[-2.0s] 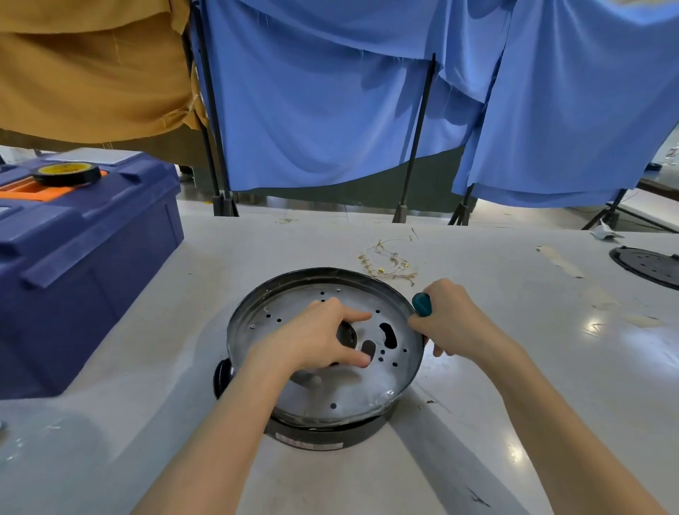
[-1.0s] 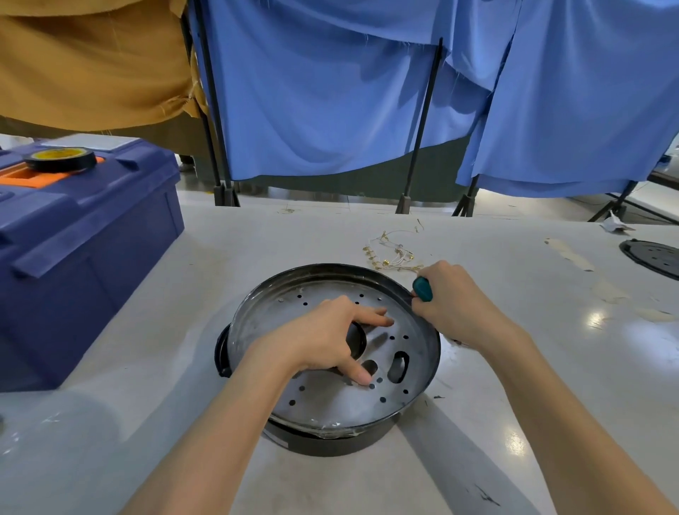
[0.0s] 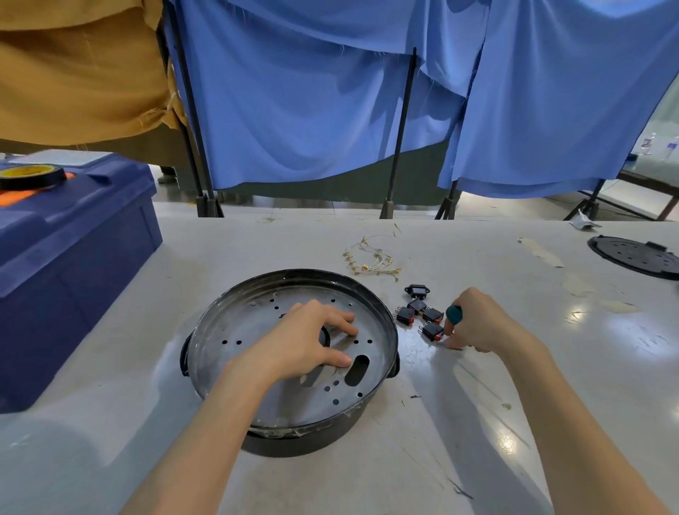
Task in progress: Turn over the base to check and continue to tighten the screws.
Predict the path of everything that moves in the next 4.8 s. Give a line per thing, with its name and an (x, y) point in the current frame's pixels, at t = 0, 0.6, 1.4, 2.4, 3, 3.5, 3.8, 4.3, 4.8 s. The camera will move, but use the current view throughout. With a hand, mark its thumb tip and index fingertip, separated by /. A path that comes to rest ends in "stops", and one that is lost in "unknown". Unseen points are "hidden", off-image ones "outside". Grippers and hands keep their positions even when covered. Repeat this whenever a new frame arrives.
teal-handled screwdriver: (456, 317) (421, 292) (394, 300) (392, 305) (392, 306) (504, 343) (473, 325) (465, 327) (462, 330)
long silver screw: hidden (377, 308) (354, 369) (357, 381) hidden hidden hidden hidden hidden
left hand: (350, 360)/(360, 327) (382, 319)/(381, 303) (342, 364)/(347, 364) (351, 368)/(363, 374) (364, 382)/(354, 395) (381, 448)/(370, 386) (367, 416)/(374, 381) (367, 418)/(373, 382) (361, 416)/(372, 374)
right hand: (457, 340)/(460, 335) (386, 312)/(394, 311) (368, 315)/(375, 316) (363, 322)/(372, 320) (364, 321)/(373, 322) (456, 300)/(463, 298) (459, 348)/(468, 345) (460, 341)/(469, 340) (455, 342)/(461, 345)

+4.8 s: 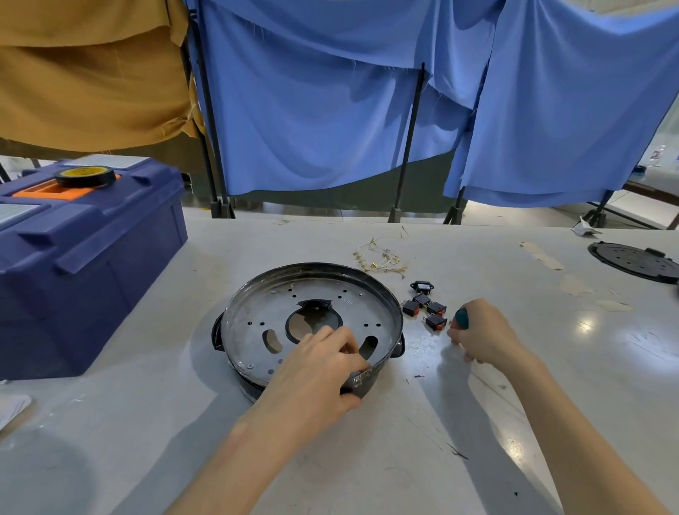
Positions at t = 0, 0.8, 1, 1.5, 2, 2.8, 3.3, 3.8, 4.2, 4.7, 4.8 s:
round black base with perforated metal disc: (311, 334) (309, 334) (306, 332) (300, 327) (298, 317) (292, 309) (294, 306) (286, 279) (292, 238) (301, 240) (302, 240)
teal-handled screwdriver: (463, 321) (437, 399) (435, 397) (421, 391) (411, 369) (401, 358) (391, 381) (350, 386) (366, 337) (363, 303) (360, 305)
small silver nut: hidden hidden hidden hidden hidden hidden hidden hidden (345, 283) (332, 246) (328, 246)
left hand: (371, 385)/(381, 351) (359, 385)/(365, 370) (351, 382)/(352, 382) (349, 366)/(354, 357) (311, 399)/(330, 351) (298, 369)/(322, 344) (289, 368)/(315, 338) (313, 332)/(305, 299) (325, 274)/(287, 243) (328, 258)/(289, 233) (328, 257)/(289, 232)
right hand: (456, 331)/(462, 334) (392, 369)/(391, 359) (388, 366)/(388, 357) (384, 357)/(380, 352) (381, 336)/(380, 328) (373, 330)/(371, 319) (368, 352)/(364, 339) (332, 339)/(331, 341) (341, 289)/(343, 288) (337, 254)/(336, 250) (331, 252)/(331, 249)

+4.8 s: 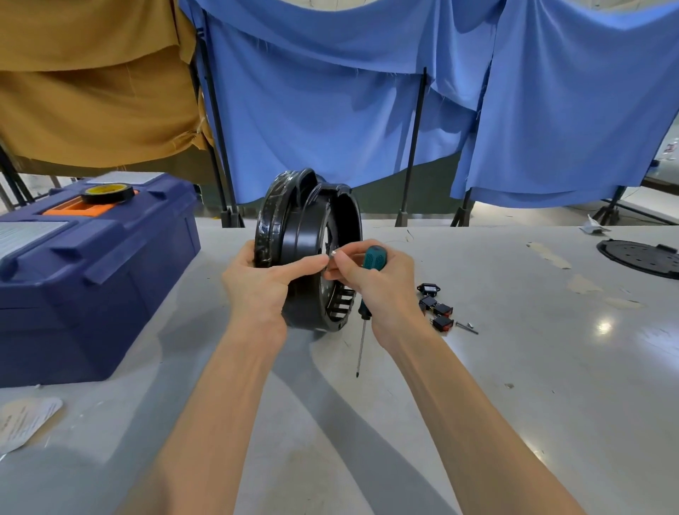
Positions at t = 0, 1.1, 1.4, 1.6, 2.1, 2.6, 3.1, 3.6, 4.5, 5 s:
round black base with perforated metal disc: (309, 248) (313, 250) (314, 249) (314, 250) (310, 250) (311, 250) (330, 247) (329, 258) (345, 308) (345, 309)
teal-handled screwdriver: (366, 308) (371, 253) (371, 262) (375, 261) (371, 258) (370, 291) (378, 315) (374, 351) (403, 370) (430, 358)
left hand: (334, 263)/(297, 241) (313, 253)/(301, 242) (314, 251)/(302, 239) (316, 252)/(304, 237) (310, 249)/(298, 236) (309, 251)/(300, 238) (334, 251)/(324, 241) (360, 275)/(350, 270) (351, 341)/(370, 341) (365, 344)/(370, 343)
right hand: (337, 259)/(336, 256) (336, 256)/(337, 258) (338, 253)/(340, 256) (343, 253)/(344, 254) (336, 253)/(339, 252) (333, 258)/(338, 256) (349, 272)/(354, 272) (360, 305)/(361, 297) (384, 340)/(390, 332) (429, 320)/(443, 326)

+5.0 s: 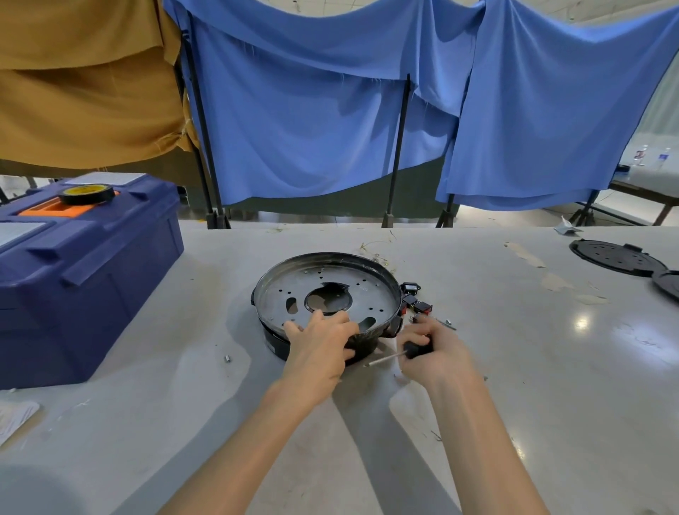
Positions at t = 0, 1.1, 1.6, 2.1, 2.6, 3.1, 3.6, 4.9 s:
round black base with perforated metal disc: (328, 306) (324, 322) (332, 334) (332, 333) (329, 333) (329, 325) stops
teal-handled screwdriver: (408, 350) (401, 310) (412, 306) (405, 312) (386, 295) (383, 299) (383, 306) (377, 306)
left hand: (347, 340)/(352, 338) (340, 363)/(353, 328) (352, 382)/(362, 338) (352, 383)/(363, 337) (351, 382)/(362, 335) (391, 311)/(395, 311) (381, 311)/(393, 313) (381, 320)/(395, 309)
right hand: (408, 315)/(420, 320) (413, 264)/(410, 286) (430, 248)/(430, 272) (415, 252)/(418, 275) (396, 244)/(378, 279) (373, 255)/(369, 261) (380, 262)/(365, 258) (369, 271)/(358, 259)

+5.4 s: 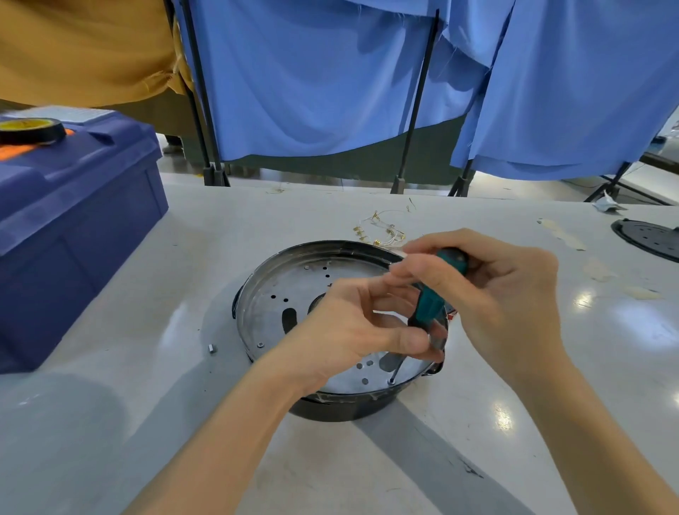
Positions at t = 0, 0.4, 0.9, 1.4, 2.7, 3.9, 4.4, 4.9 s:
teal-handled screwdriver: (425, 310) (416, 300) (420, 302) (418, 310) (412, 308) (418, 307) stops
left hand: (426, 337)/(431, 310) (423, 325)/(425, 296) (415, 323)/(425, 308) (416, 321)/(437, 310) (399, 325)/(419, 319) (402, 316)/(426, 321) (411, 323)/(420, 305) (412, 326)/(413, 315)
right hand: (412, 257)/(404, 253) (403, 262)/(409, 246) (403, 252)/(422, 241) (405, 263)/(402, 254) (411, 270)/(391, 233) (409, 260)/(393, 231) (401, 270)/(406, 249) (391, 260)/(405, 259)

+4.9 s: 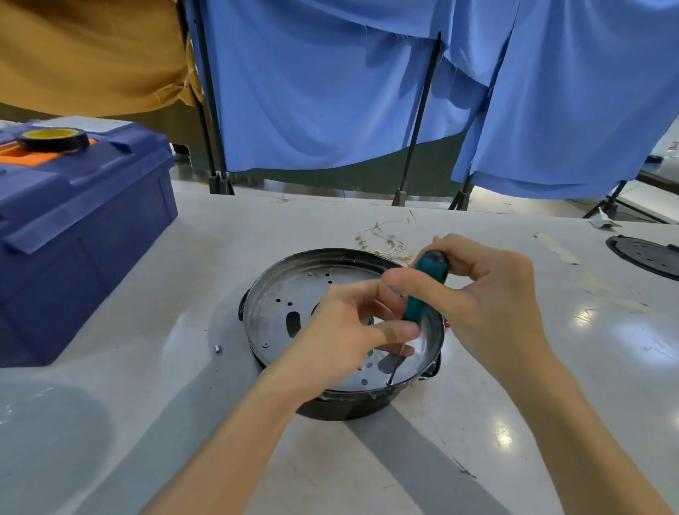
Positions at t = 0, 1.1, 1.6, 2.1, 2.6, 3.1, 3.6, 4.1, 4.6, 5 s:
round black base with perforated metal disc: (342, 331) (339, 333) (312, 353) (332, 351) (330, 380) (330, 395) stops
teal-handled screwdriver: (416, 308) (412, 303) (404, 301) (430, 269) (431, 270) (412, 269) (409, 267) (400, 268) (416, 272) (410, 273)
left hand: (410, 329)/(411, 319) (264, 272)/(273, 262) (267, 280)/(262, 262) (267, 299)/(261, 262) (248, 311)/(251, 288) (287, 315)/(271, 291) (420, 283)/(418, 296) (400, 273)/(415, 280) (408, 274)/(424, 287) (400, 272)/(421, 283)
right hand: (392, 265)/(404, 266) (409, 270)/(404, 254) (402, 263)/(396, 254) (427, 238)/(430, 230) (414, 229)/(440, 225) (408, 237)/(408, 207) (397, 232)/(410, 212) (395, 224)/(389, 209) (402, 229)/(390, 214) (401, 227)/(390, 199)

